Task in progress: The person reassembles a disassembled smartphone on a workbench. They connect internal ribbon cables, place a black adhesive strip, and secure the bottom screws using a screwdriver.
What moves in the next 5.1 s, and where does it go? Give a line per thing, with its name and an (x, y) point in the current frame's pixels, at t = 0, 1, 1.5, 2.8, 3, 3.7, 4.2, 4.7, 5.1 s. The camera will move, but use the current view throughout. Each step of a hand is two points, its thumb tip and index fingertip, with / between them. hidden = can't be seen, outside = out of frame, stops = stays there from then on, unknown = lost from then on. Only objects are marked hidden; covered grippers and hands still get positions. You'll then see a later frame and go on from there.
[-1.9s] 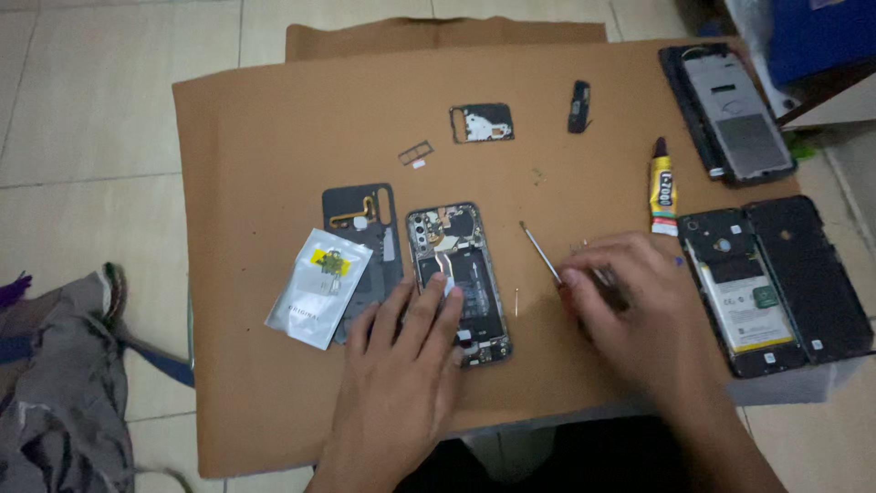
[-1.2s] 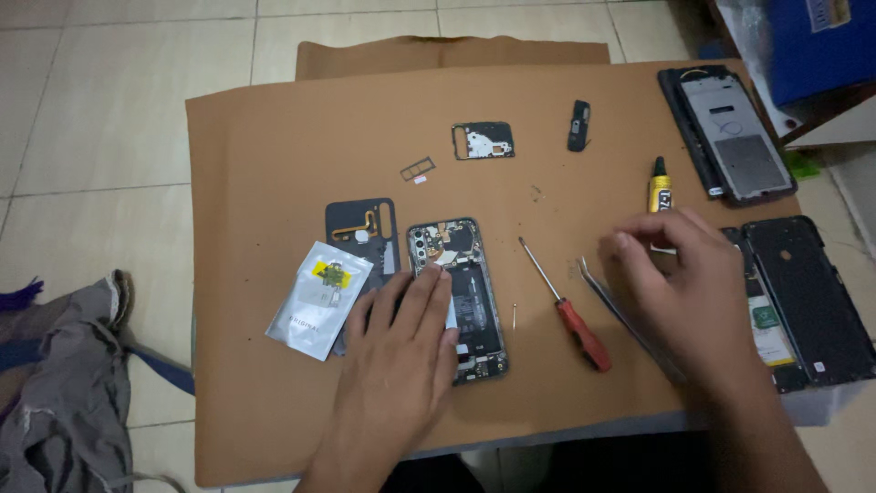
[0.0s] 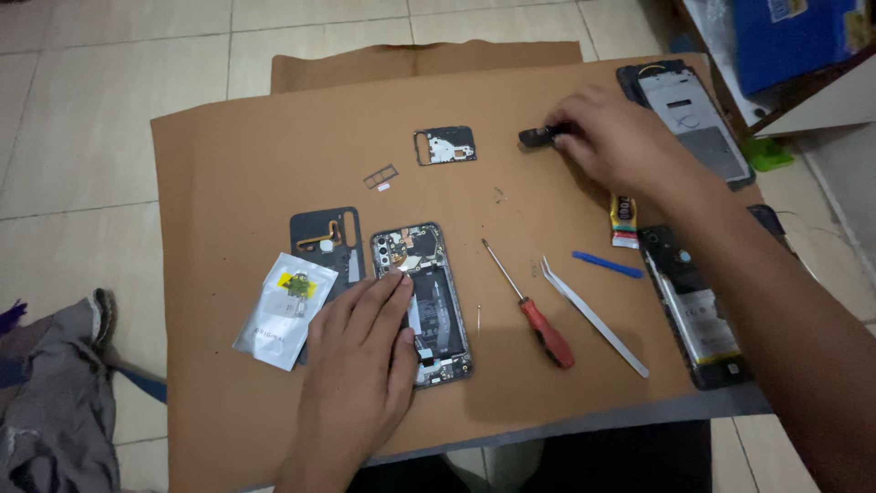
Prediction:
small black speaker module: (542, 136) (400, 329) (397, 328) (379, 320) (373, 318) (362, 317) (392, 325) (437, 322) (437, 324)
left hand: (408, 336)/(404, 284) (389, 333)/(383, 293) (387, 337)/(380, 291) (386, 327)/(370, 298) (385, 326)/(369, 297) (376, 324)/(365, 297) (386, 328)/(377, 301) (419, 318)/(409, 293) (426, 326)/(416, 294)
right hand: (555, 142)/(549, 124) (446, 343)/(422, 342) (445, 347)/(421, 336) (417, 339)/(404, 334) (407, 333)/(399, 333) (408, 337)/(395, 334) (421, 330)/(410, 342) (459, 345)/(440, 333) (449, 332)/(450, 332)

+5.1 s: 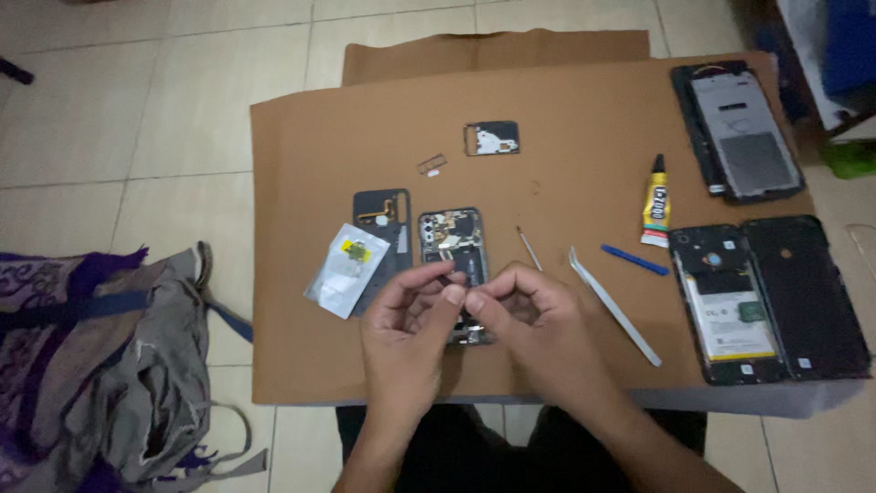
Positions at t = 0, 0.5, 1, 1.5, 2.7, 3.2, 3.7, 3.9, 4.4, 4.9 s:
small black speaker module: (463, 293) (447, 296) (448, 298) (453, 293) (446, 290) (437, 290) (437, 294) (437, 294) (458, 303) (457, 310)
left hand: (456, 293)/(450, 266) (444, 300)/(434, 275) (437, 301)/(429, 272) (442, 298)/(434, 270) (437, 294)/(430, 268) (421, 283)/(420, 265) (417, 286)/(413, 265) (421, 292)/(412, 263) (462, 317)/(437, 257) (433, 307)/(442, 283)
right hand: (475, 300)/(477, 300) (465, 305)/(464, 296) (468, 314)/(458, 298) (474, 312)/(466, 293) (463, 314)/(458, 295) (483, 306)/(458, 294) (476, 311)/(453, 296) (463, 320)/(452, 292) (489, 310)/(477, 297) (489, 310)/(477, 299)

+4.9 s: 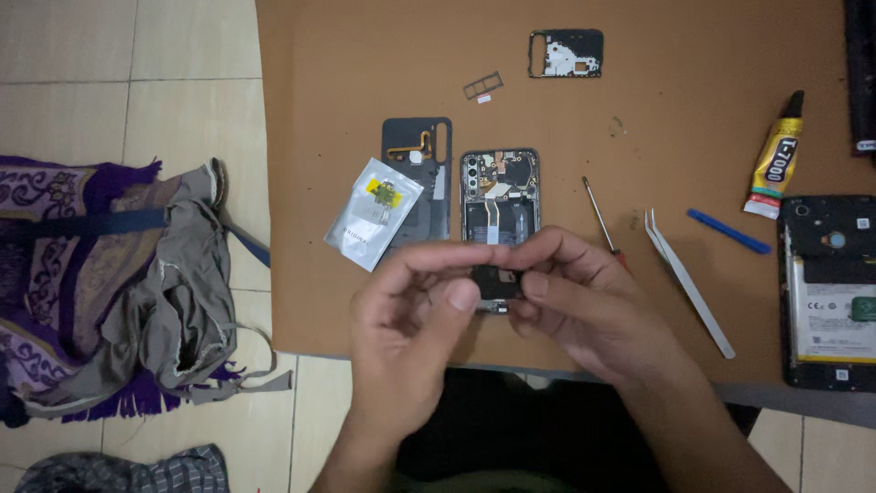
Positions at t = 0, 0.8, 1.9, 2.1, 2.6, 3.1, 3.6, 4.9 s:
small black speaker module: (497, 282) (484, 284) (504, 299) (508, 293) (501, 278) (496, 284) (494, 285) (506, 289)
left hand: (467, 287)/(480, 253) (440, 262)/(461, 268) (460, 301)/(486, 282) (460, 291)/(482, 269) (467, 273)/(471, 247) (445, 269)/(457, 253) (457, 289)/(468, 268) (485, 322)/(491, 289)
right hand: (537, 280)/(523, 264) (520, 283)/(506, 275) (541, 288)/(538, 270) (555, 287)/(552, 266) (532, 276)/(522, 266) (522, 281)/(514, 278) (519, 282)/(515, 274) (546, 317)/(527, 288)

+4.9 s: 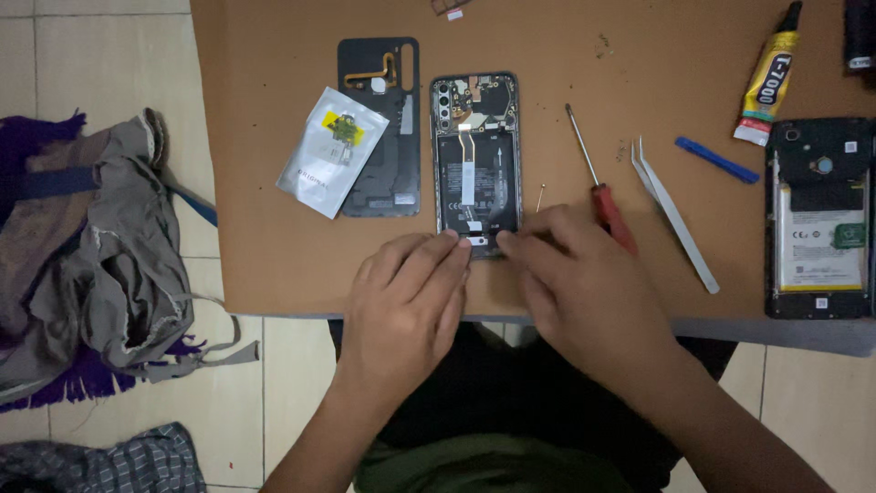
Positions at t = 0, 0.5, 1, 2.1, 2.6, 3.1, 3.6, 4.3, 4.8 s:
small black speaker module: (482, 245) (494, 229) (508, 221) (491, 221) (498, 210) (498, 209) (489, 209) stops
red-handled screwdriver: (601, 190) (601, 190) (601, 190) (601, 190) (601, 190) (601, 190) (601, 190) (617, 175) (693, 180)
left hand: (460, 281)/(465, 245) (467, 299)/(473, 238) (482, 287)/(486, 231) (468, 218)/(469, 153) (465, 277)/(476, 229) (466, 294)/(479, 237) (494, 277)/(488, 229) (547, 267)/(558, 232) (574, 223)/(571, 208)
right hand: (523, 274)/(503, 243) (518, 299)/(513, 244) (513, 294)/(511, 246) (513, 295)/(505, 242) (516, 293)/(510, 244) (517, 291)/(508, 238) (572, 263)/(558, 233) (626, 215)/(647, 173) (677, 206)/(706, 186)

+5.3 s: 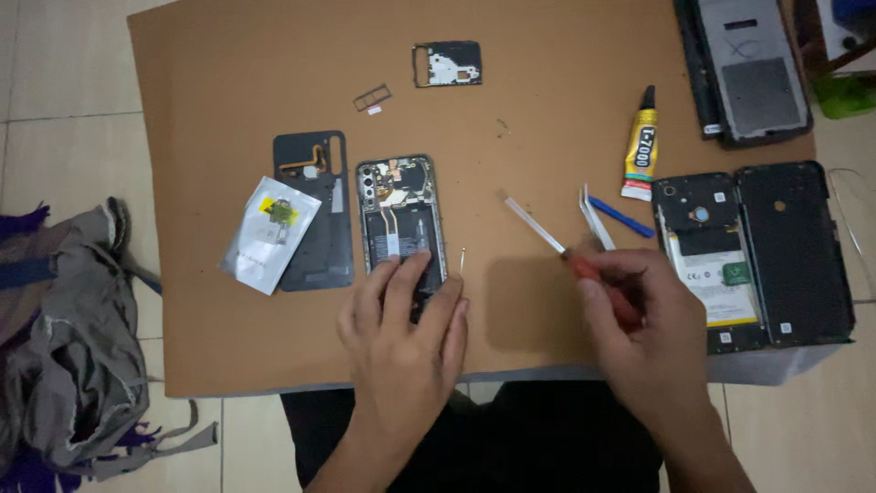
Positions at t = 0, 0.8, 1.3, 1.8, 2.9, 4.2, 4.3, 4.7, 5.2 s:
red-handled screwdriver: (572, 260) (551, 286) (539, 303) (535, 314) (577, 279) (533, 274) stops
left hand: (460, 310)/(453, 282) (445, 294)/(426, 258) (428, 288)/(427, 273) (419, 299)/(416, 282) (442, 337)/(441, 297) (454, 356)/(452, 294) stops
right hand: (589, 284)/(597, 264) (581, 298)/(579, 284) (573, 310)/(564, 298) (568, 321)/(564, 306) (592, 281)/(610, 255) (529, 278)/(542, 258) (529, 279)/(540, 259) (529, 286)/(537, 265) (519, 286)/(531, 261)

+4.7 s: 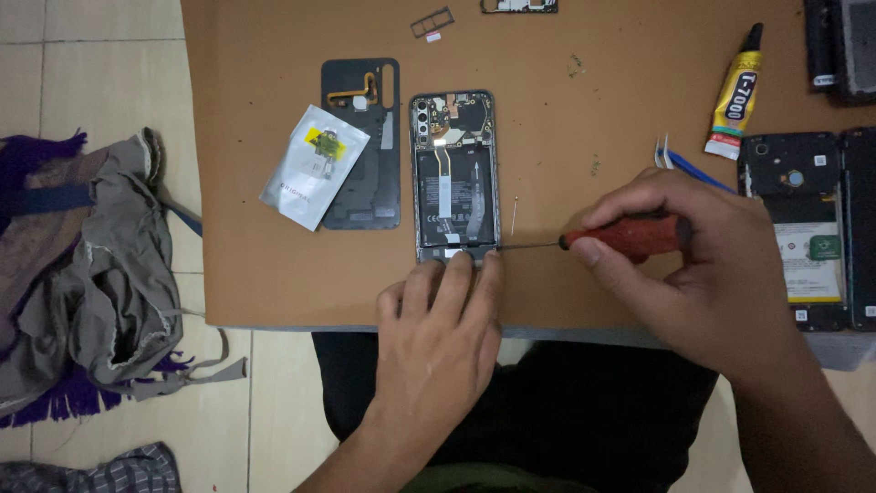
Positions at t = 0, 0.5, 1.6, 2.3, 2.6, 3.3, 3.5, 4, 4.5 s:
red-handled screwdriver: (589, 240) (587, 238) (533, 232) (571, 224) (558, 227) (530, 256) (546, 233) (535, 238) (539, 215)
left hand: (491, 323)/(492, 254) (493, 322)/(494, 255) (506, 251)/(503, 230) (507, 254)/(510, 237) (510, 256)/(508, 229) (507, 251)/(506, 233) (507, 260)/(507, 239) (505, 255)/(510, 238) (517, 263)/(517, 212)
right hand: (580, 249)/(592, 226) (571, 248)/(586, 221) (520, 281)/(523, 192) (527, 256)/(580, 223) (532, 270)/(563, 227) (522, 299)/(529, 229) (510, 274)/(563, 229) (511, 278)/(493, 191) (498, 254)/(493, 186)

